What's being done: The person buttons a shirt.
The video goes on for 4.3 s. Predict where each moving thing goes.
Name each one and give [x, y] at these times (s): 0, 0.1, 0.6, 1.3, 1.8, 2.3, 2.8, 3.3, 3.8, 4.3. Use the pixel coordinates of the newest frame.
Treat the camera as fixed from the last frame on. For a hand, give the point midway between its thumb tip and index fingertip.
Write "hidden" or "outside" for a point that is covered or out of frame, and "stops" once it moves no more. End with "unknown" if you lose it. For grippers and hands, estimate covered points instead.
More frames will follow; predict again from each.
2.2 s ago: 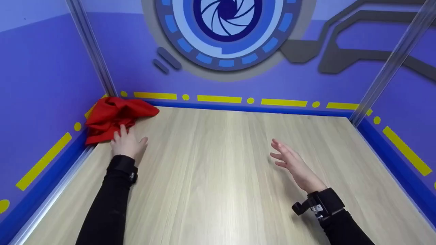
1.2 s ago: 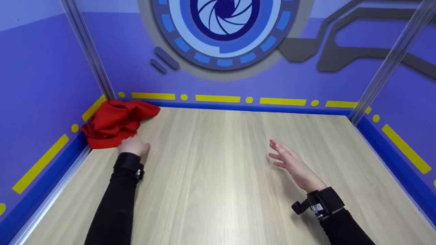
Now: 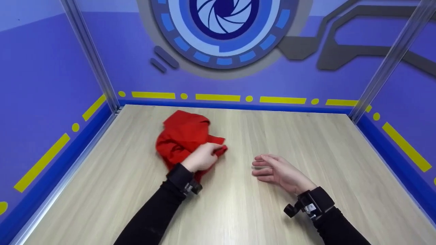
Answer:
red short-sleeved shirt: [185, 141] [200, 141] [236, 148] [244, 143] [244, 141] [250, 142] [246, 156] [246, 156] [244, 148] [250, 143]
left hand: [224, 156] [233, 163] [250, 181] [234, 165] [232, 154] [227, 145] [228, 148] [226, 181] [224, 160] [220, 129]
right hand: [261, 160] [259, 162] [260, 163] [280, 144] [276, 149] [277, 146] [276, 152] [267, 166] [267, 154] [269, 135]

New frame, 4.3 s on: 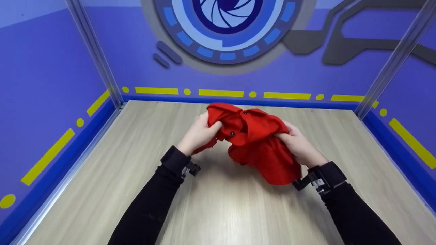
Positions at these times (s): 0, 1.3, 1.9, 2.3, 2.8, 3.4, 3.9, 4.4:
red short-sleeved shirt: [253, 139] [250, 154] [250, 157] [252, 152] [246, 150] [244, 133] [244, 132] [241, 134]
left hand: [223, 125] [197, 124] [189, 154] [196, 147] [211, 166] [213, 147] [211, 130] [210, 133]
right hand: [272, 130] [293, 129] [297, 152] [299, 133] [281, 178] [273, 155] [283, 138] [277, 137]

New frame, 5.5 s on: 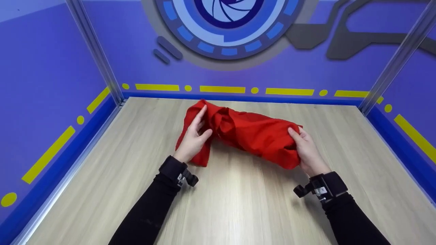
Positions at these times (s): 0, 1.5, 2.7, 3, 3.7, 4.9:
red short-sleeved shirt: [243, 131] [246, 137] [244, 139] [245, 148] [243, 149] [239, 151]
left hand: [210, 122] [212, 124] [210, 132] [210, 141] [212, 132] [180, 140]
right hand: [288, 131] [280, 141] [285, 135] [279, 142] [279, 147] [292, 143]

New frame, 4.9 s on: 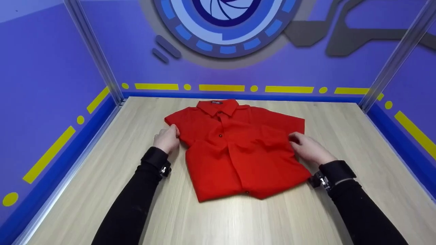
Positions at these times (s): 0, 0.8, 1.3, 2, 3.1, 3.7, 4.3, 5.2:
red short-sleeved shirt: [238, 149] [248, 157] [248, 156] [249, 156] [248, 156] [247, 156] [248, 156] [245, 151]
left hand: [179, 139] [167, 137] [170, 135] [170, 113] [167, 113] [159, 107] [181, 143] [209, 163]
right hand: [291, 141] [309, 143] stops

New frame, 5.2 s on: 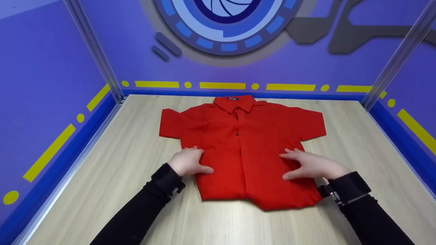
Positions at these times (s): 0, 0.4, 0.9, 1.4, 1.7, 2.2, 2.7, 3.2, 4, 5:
red short-sleeved shirt: [247, 149] [246, 145] [245, 145] [244, 137] [244, 134] [243, 135] [242, 134] [242, 136] [240, 139] [241, 147]
left hand: [210, 161] [209, 153] [200, 161] [197, 138] [198, 130] [195, 131] [190, 131] [192, 132] [193, 156] [190, 129]
right hand: [283, 165] [281, 162] [304, 173] [295, 148] [297, 140] [298, 140] [300, 138] [297, 142] [300, 181] [295, 145]

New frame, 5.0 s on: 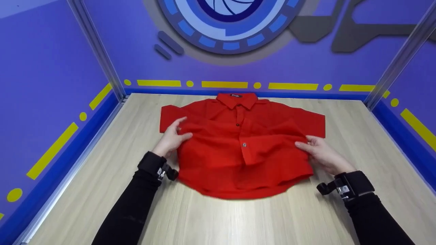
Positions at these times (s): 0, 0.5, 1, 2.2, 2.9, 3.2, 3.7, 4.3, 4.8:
red short-sleeved shirt: [243, 146] [242, 158] [241, 158] [242, 161] [241, 162] [241, 161] [244, 139] [243, 160] [245, 141]
left hand: [192, 128] [189, 148] [193, 146] [244, 186] [184, 166] [184, 161] [184, 129] [203, 163] [192, 140]
right hand: [297, 145] [296, 163] [301, 166] [300, 172] [300, 173] [300, 170] [315, 134] [292, 169] [309, 142]

